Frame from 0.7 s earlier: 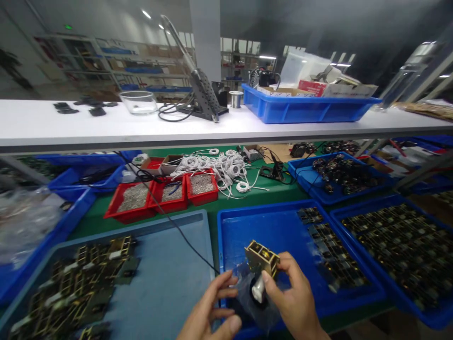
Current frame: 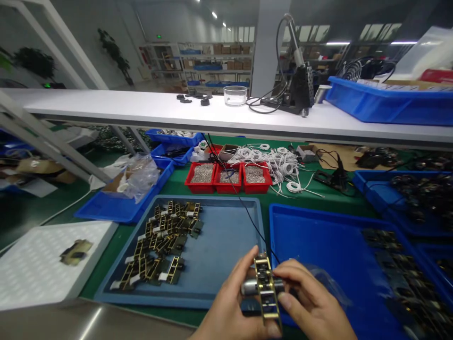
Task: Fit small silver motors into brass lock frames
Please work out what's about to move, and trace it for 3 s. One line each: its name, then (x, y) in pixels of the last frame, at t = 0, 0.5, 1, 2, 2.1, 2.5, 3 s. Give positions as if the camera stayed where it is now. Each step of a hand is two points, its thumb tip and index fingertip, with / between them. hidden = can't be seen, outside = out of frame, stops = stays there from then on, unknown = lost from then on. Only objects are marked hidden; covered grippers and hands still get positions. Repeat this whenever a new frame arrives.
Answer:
brass lock frame with silver motor: (266, 291) (254, 297) (260, 314) (259, 306) (259, 304) (261, 296) (260, 296)
left hand: (278, 331)/(256, 252) outside/(245, 252) outside/(246, 278) (250, 337)/(251, 265) outside/(241, 257) outside/(240, 254) outside/(239, 255)
right hand: (281, 297)/(274, 278) (269, 306)/(261, 289) outside/(259, 263) outside/(266, 258) outside/(268, 256) (265, 336)/(281, 251) (267, 336)/(274, 253)

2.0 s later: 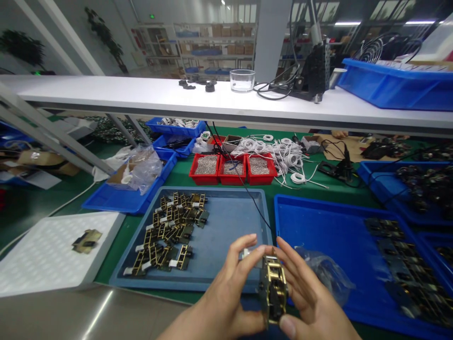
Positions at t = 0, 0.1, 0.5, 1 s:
brass lock frame with silver motor: (273, 289) (273, 287) (274, 279) (274, 279)
left hand: (264, 316)/(264, 251) (269, 326)/(255, 244) outside/(251, 241) outside/(249, 242)
right hand: (286, 324)/(277, 245) (283, 321)/(279, 243) (283, 315)/(291, 238) (283, 316)/(285, 240)

